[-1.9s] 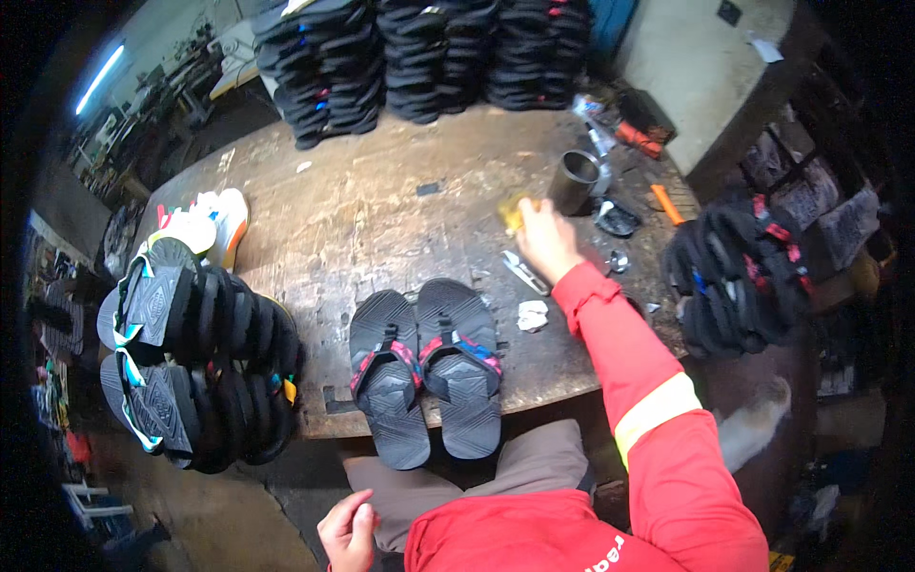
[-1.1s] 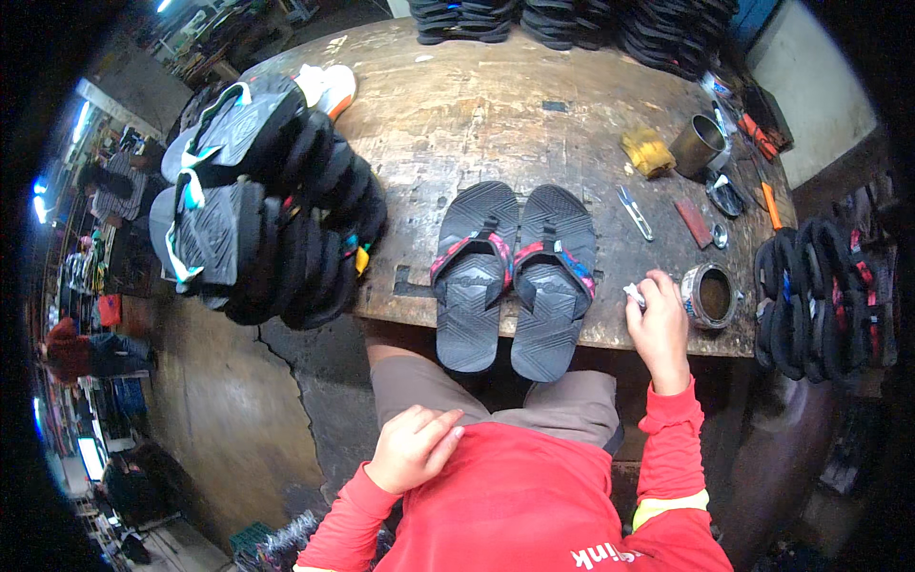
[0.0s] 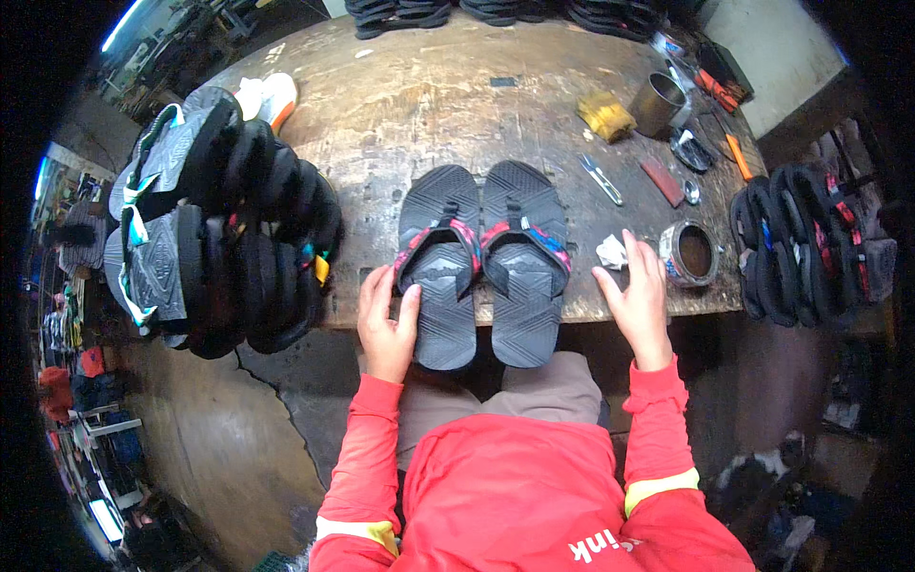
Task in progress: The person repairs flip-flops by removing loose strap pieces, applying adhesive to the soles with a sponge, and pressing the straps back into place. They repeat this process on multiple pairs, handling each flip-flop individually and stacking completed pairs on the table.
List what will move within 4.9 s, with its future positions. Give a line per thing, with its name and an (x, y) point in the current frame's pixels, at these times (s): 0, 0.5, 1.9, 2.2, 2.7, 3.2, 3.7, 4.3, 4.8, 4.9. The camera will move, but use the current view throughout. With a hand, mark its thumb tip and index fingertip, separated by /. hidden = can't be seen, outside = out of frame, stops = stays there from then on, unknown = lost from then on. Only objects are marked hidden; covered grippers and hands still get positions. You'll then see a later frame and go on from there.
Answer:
black flip-flop with pink straps: (439, 266) (439, 266) (446, 260) (441, 265) (430, 270) (463, 303) (479, 287) (471, 285) stops
metal thread snips: (602, 180) (602, 180) (605, 359) (553, 349) (563, 359) (537, 417) (476, 425) (744, 180) hidden hidden
left hand: (413, 288)/(393, 267) (408, 315)/(397, 295) (451, 369)/(451, 348) (458, 381)/(453, 338) (456, 360)/(442, 325) (496, 390)/(493, 361) (492, 398)/(482, 365) (456, 395)/(448, 368) (461, 409)/(453, 379) (463, 409)/(456, 379)
right hand: (601, 271)/(631, 229) (607, 246)/(615, 219) (600, 364)/(609, 339) (562, 367)/(568, 344) (560, 372)/(562, 349) (529, 401)/(520, 379) (500, 410)/(503, 391) (730, 169)/(728, 190) (687, 150)/(698, 139) (694, 146)/(707, 135)

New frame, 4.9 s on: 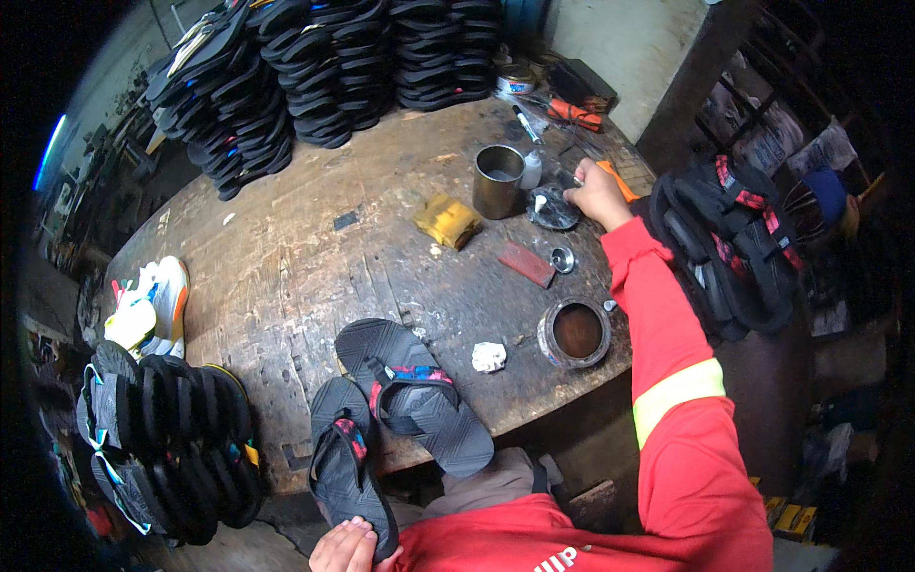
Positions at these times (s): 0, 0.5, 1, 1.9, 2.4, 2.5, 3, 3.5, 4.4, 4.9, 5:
black flip-flop with pink straps: (347, 466) (343, 464) (341, 464) (316, 479) (321, 503) stops
metal thread snips: hidden hidden hidden hidden (448, 520) (435, 553) (421, 553) (422, 558) (441, 525) (454, 530) (452, 536)
knife with black wrapped handle: (568, 180) (621, 198) (569, 191) (596, 219) (430, 554) outside outside outside (413, 539) stops
left hand: (393, 546)/(370, 533) (385, 536)/(365, 525) (382, 541)/(364, 527) (361, 540)/(326, 528) (383, 565)/(351, 553) stops
right hand: (563, 194)/(574, 174) (592, 182)/(593, 184) (553, 194)/(553, 181) (618, 208)/(591, 194) (448, 568)/(429, 537) outside outside outside (400, 553)/(389, 509) (425, 537)/(384, 475) (420, 543)/(379, 480)

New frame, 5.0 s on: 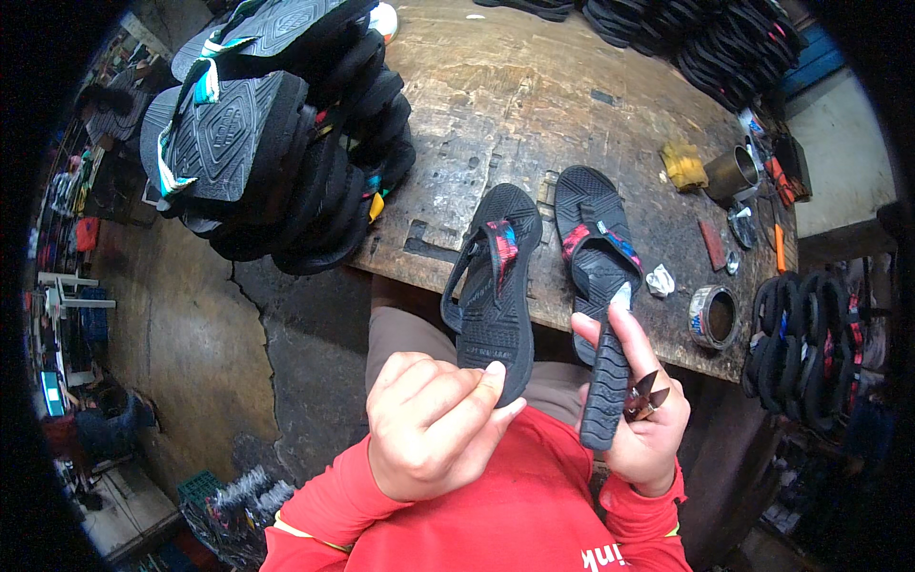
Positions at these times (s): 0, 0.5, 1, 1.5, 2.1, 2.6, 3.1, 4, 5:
black flip-flop with pink straps: (493, 289) (497, 290) (501, 291) (493, 282) (483, 246) (489, 252) (496, 241) (449, 275) (619, 301)
black flip-flop with pink straps: (598, 252) (598, 252) (598, 252) (598, 252) (598, 252) (598, 252) (594, 255) (590, 260) (461, 247)
metal thread snips: (643, 398) (613, 382) (616, 357) (580, 367) hidden hidden hidden hidden hidden
knife with black wrapped handle: (608, 375) (577, 369) (594, 357) (550, 370) (671, 234) stops
left hand: (500, 409)/(500, 375) (503, 405)/(511, 371) (509, 399)/(515, 367) (494, 411)/(508, 379) (486, 369)/(497, 349) (475, 354)/(469, 328) (522, 283)/(519, 244) (396, 279)/(463, 257) (466, 278)/(461, 239)
right hand: (577, 396)/(612, 300) (532, 397)/(571, 307) (555, 388)/(573, 309) (510, 400)/(536, 309) (685, 234)/(677, 212) (596, 287)/(621, 277) (593, 265)/(604, 277) (575, 299)/(605, 289) (653, 280)/(646, 272)

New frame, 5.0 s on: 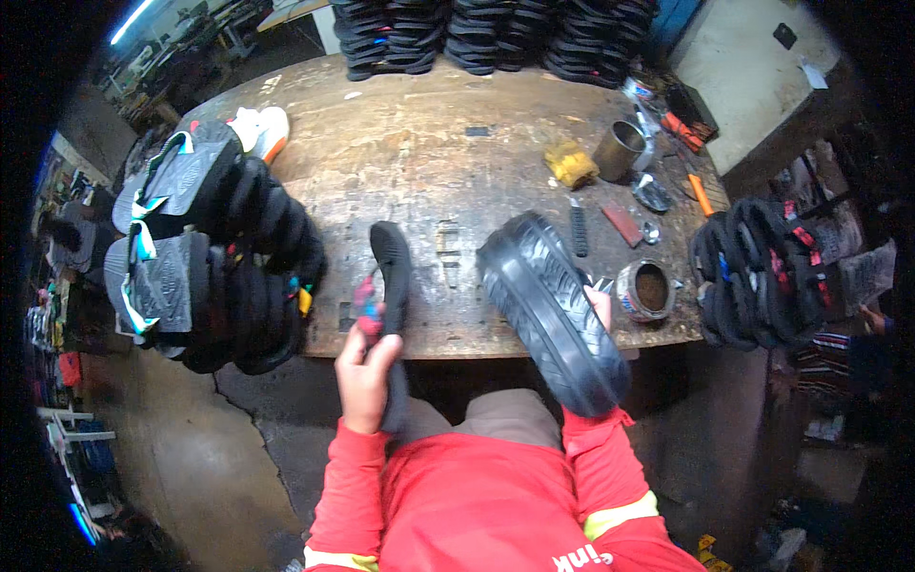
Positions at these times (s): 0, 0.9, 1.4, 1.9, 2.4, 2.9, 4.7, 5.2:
yellow sponge: (570, 164) (570, 164) (570, 164) (570, 164) (570, 164) (570, 164) (560, 151) (561, 313)
black flip-flop with pink straps: (550, 312) (496, 311) (473, 299) (850, 290) (809, 246) stops
black flip-flop with pink straps: (383, 315) (404, 296) (404, 263) (802, 220) (787, 256) stops
black flip-flop with teal straps: (154, 283) (154, 283) (154, 283) (154, 283) (154, 283) (154, 283) (420, 274) (418, 285)
left hand: (392, 340)/(380, 308) (433, 337)/(414, 318) (444, 311)/(432, 288) (848, 298)/(839, 276) (760, 283)/(754, 284) (103, 335)/(117, 304) (443, 378)/(452, 367) (493, 392)/(502, 370)
right hand: (563, 283)/(555, 279) (528, 321)/(526, 311) (555, 369)/(563, 338) (815, 375)/(819, 370) (835, 313)/(815, 318) (637, 347)/(627, 334) (557, 156)/(570, 136) (594, 312)/(541, 296)

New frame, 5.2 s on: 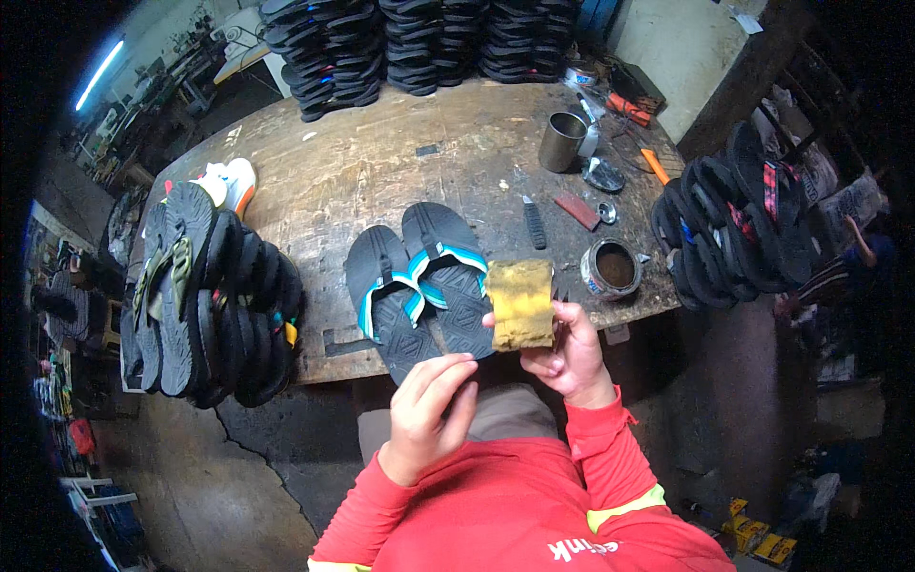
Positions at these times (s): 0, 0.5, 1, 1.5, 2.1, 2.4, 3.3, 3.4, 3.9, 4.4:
yellow sponge: (522, 305) (471, 378) (492, 387) (657, 318) (632, 270) (582, 289) (387, 415) (403, 482) (418, 381) (411, 460)
black flip-flop with teal straps: (389, 300) (389, 300) (389, 300) (388, 296) (385, 319) (387, 354) (376, 352) (377, 354) (372, 370) (366, 347)
left hand: (468, 388)/(469, 365) (439, 370)/(466, 361) (468, 403)/(463, 366) (417, 329)/(396, 300) (386, 349)/(373, 302) (334, 350)/(374, 319) (327, 364)/(365, 331) (330, 359)/(369, 328) (315, 374)/(355, 340) (317, 337)/(357, 303)
right hand: (554, 298)/(503, 293) (509, 357)/(504, 336) (522, 405)/(503, 356) (644, 333)/(654, 285) (639, 286)/(632, 261) (567, 332)/(581, 262) (423, 447)/(383, 408) (431, 485)/(383, 457) (450, 386)/(408, 342) (440, 486)/(397, 452)

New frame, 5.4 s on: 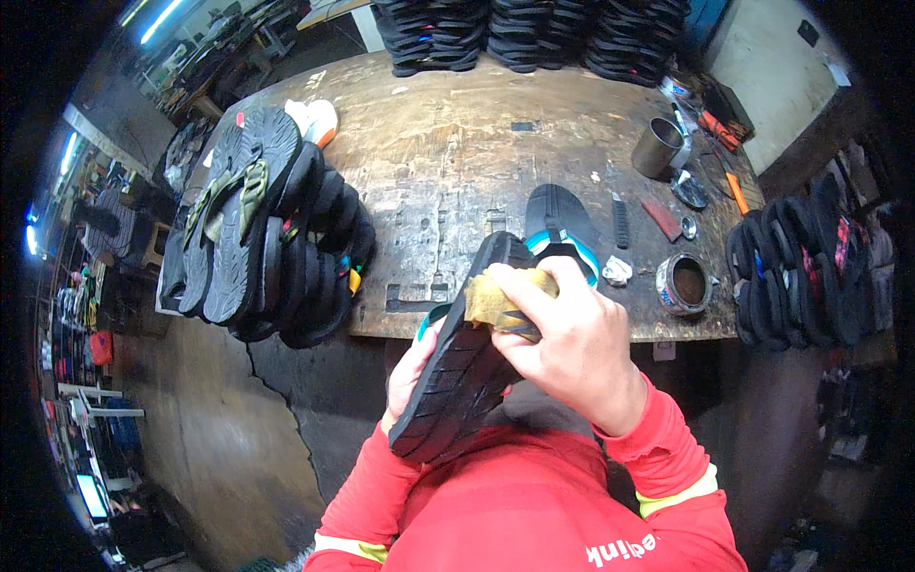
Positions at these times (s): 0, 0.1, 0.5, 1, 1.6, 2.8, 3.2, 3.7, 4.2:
yellow sponge: (503, 299) (502, 303) (541, 296) (511, 344) (526, 387) (541, 289) (559, 266) (519, 370) (711, 285)
black flip-flop with teal straps: (457, 357) (454, 354) (461, 379) (461, 369) (469, 297) (448, 257) stops
black flip-flop with teal straps: (560, 246) (560, 246) (560, 246) (560, 246) (560, 246) (498, 325) (496, 353) (476, 328) (487, 337)
left hand: (430, 326)/(484, 313) (422, 327)/(477, 320) (417, 363)/(471, 351) (424, 347)/(481, 338) (448, 301)/(455, 281) (439, 304)/(495, 293) (439, 326)/(493, 309) (407, 313)/(462, 291) (401, 336)/(462, 313)
right hand: (516, 339)/(505, 280) (515, 340)/(502, 282) (537, 323)/(534, 269) (510, 381)/(513, 324) (532, 426)/(531, 363) (533, 337)/(539, 276) (545, 298)/(554, 244) (534, 413)/(522, 357) (708, 302)/(711, 279)

